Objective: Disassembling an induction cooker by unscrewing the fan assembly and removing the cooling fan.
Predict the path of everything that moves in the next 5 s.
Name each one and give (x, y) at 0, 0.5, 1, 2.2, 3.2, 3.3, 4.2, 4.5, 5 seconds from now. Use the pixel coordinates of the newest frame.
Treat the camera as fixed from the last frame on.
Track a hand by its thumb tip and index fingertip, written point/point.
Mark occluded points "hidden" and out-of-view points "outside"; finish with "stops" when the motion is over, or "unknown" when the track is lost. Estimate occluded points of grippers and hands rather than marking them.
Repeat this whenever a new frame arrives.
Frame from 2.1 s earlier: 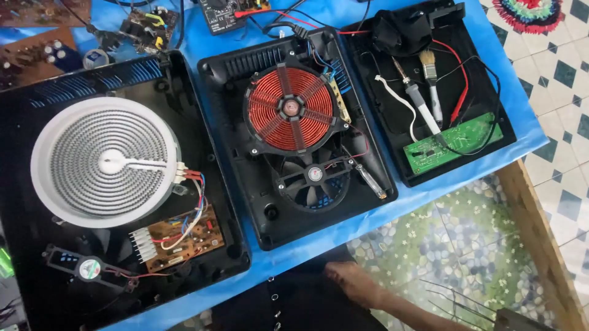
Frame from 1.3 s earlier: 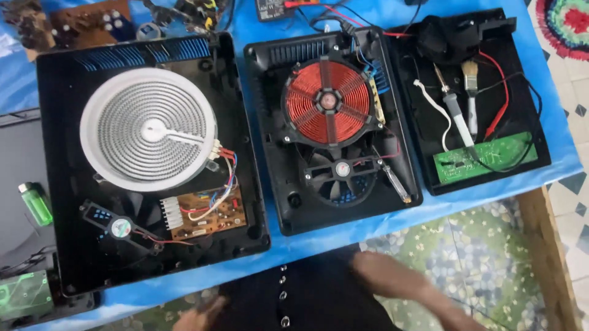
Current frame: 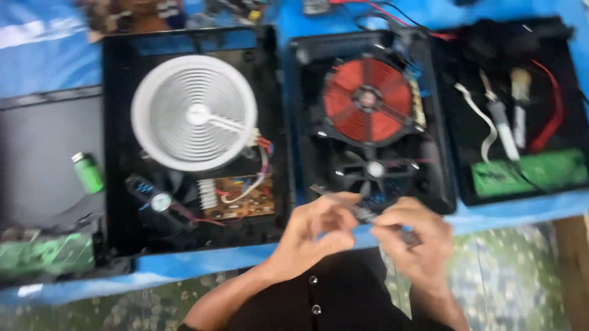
clear tester screwdriver with brass cap: (357, 211) (366, 156) (386, 102) (284, 205) (289, 188) (287, 187) (416, 166) (418, 158) (420, 143)
left hand: (347, 237)/(352, 213) (313, 213)/(327, 208) (105, 234)/(85, 222) (195, 252)/(109, 234) (189, 236)/(140, 228) (207, 239)/(177, 229) (326, 221)/(312, 211) (323, 212)/(316, 206) (322, 204)/(316, 211)
right hand: (377, 223)/(383, 220) (364, 175)/(363, 180) (399, 104)/(394, 100) (286, 241)/(287, 229) (289, 211)/(290, 217) (288, 212)/(289, 218) (404, 186)/(395, 190) (409, 171)/(401, 176) (415, 157)/(409, 160)

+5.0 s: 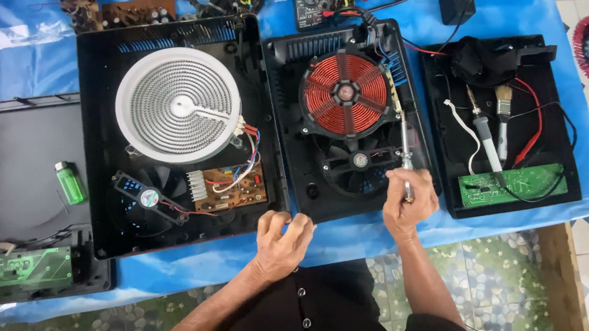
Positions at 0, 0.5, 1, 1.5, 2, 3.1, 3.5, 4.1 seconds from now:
clear tester screwdriver with brass cap: (406, 156) (431, 154) (477, 205) (437, 196) (416, 201) (379, 148) (389, 163) (344, 159)
left hand: (310, 218)/(304, 225) (305, 214)/(300, 222) (293, 238)/(293, 234) (290, 237)/(289, 234) (256, 232)/(261, 247) (294, 188)/(298, 180) (306, 163)/(309, 157) (315, 163)/(315, 166)
right hand: (401, 172)/(395, 175) (441, 171)/(447, 163) (495, 212)/(522, 232) (460, 222)/(456, 203) (413, 219)/(422, 198) (373, 140)/(366, 143) (399, 158)/(392, 152) (342, 150)/(342, 152)

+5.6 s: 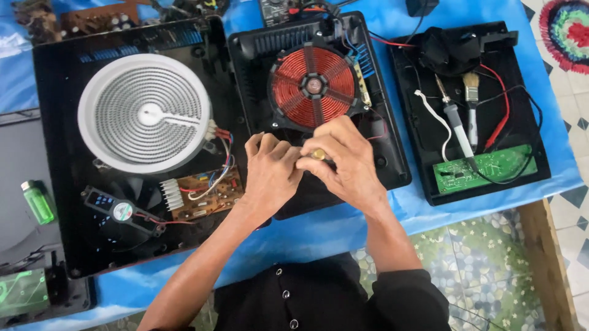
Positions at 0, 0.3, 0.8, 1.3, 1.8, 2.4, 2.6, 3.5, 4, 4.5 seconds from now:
left hand: (300, 142)/(295, 157) (311, 161)/(310, 157) (301, 156)/(298, 165) (288, 157)/(287, 166) (295, 163)/(292, 169) (283, 162)/(282, 176) (296, 160)/(287, 173) (302, 159)/(293, 162) (290, 161)/(283, 167) (309, 158)/(297, 154)
right hand: (297, 157)/(301, 150) (299, 154)/(308, 137) (304, 166)/(302, 150) (298, 162)/(309, 147) (302, 170)/(301, 155) (299, 169)/(305, 151) (296, 170)/(301, 154) (310, 167)/(310, 153) (306, 163)/(300, 149) (302, 160)/(298, 143)

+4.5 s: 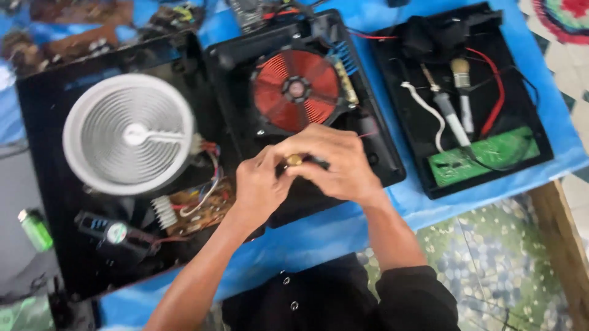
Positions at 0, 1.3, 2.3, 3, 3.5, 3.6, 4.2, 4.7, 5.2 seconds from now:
clear tester screwdriver with brass cap: (293, 161) (292, 162) (278, 164) (286, 148) (290, 160) (289, 160) (290, 156) (289, 153) (280, 156)
left hand: (298, 163)/(285, 160) (292, 166)/(288, 160) (295, 161)/(282, 169) (303, 161)/(283, 162) (300, 165)/(290, 159) (297, 164)/(290, 161) (301, 163)/(284, 167) (267, 158)/(252, 167) (299, 164)/(297, 153)
right hand: (282, 169)/(277, 151) (274, 167)/(295, 151) (261, 167)/(271, 155) (269, 157)/(276, 133) (283, 155)/(285, 148) (283, 161)/(285, 148) (271, 163)/(284, 139) (291, 147)/(278, 137) (270, 162)/(267, 139)

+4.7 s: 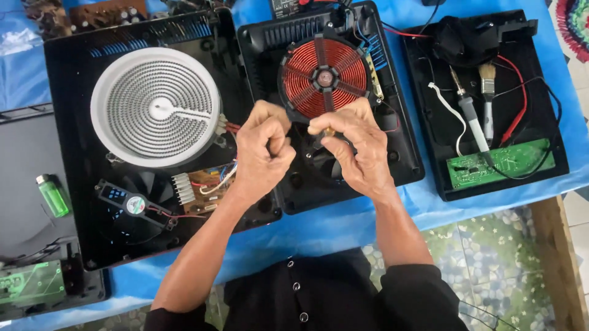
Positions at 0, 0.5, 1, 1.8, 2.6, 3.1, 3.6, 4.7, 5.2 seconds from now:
clear tester screwdriver with brass cap: (322, 138) (313, 140) (323, 136) (315, 144) hidden hidden hidden (374, 131) (364, 161)
left hand: (292, 143)/(278, 150) (322, 152)/(322, 141) (322, 147)/(315, 147) (317, 150)/(309, 152) (316, 147)/(299, 154) (307, 145)/(299, 159) (307, 133)/(301, 156) (306, 140)/(306, 146) (316, 156)/(315, 158)
right hand: (324, 132)/(313, 121) (302, 146)/(302, 122) (306, 143)/(322, 121) (308, 145)/(305, 126) (321, 137)/(308, 121) (310, 145)/(299, 119) (312, 139)/(305, 114) (373, 128)/(379, 114) (361, 160)/(367, 151)

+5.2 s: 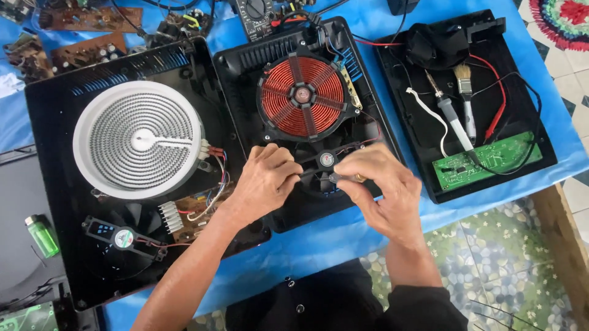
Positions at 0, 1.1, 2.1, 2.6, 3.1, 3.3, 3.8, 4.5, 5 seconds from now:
clear tester screwdriver with brass cap: (339, 177) (340, 186) (348, 173) (356, 176) (398, 150) (394, 149) (397, 144) (394, 144) (405, 134)
left hand: (298, 173)/(297, 175) (310, 183)/(307, 182) (315, 177)/(319, 176) (319, 178)/(318, 181) (349, 148)/(364, 136) (371, 151)/(381, 142) (377, 147)/(380, 147) (372, 146)/(376, 147) (379, 145)/(377, 142)
right hand: (336, 176)/(340, 167) (340, 193)/(344, 190) (347, 170)/(351, 163) (361, 171)/(366, 170) (402, 144)/(414, 141) (394, 142)/(404, 135) (388, 137)/(398, 129) (385, 139)/(390, 127) (387, 129)/(413, 121)

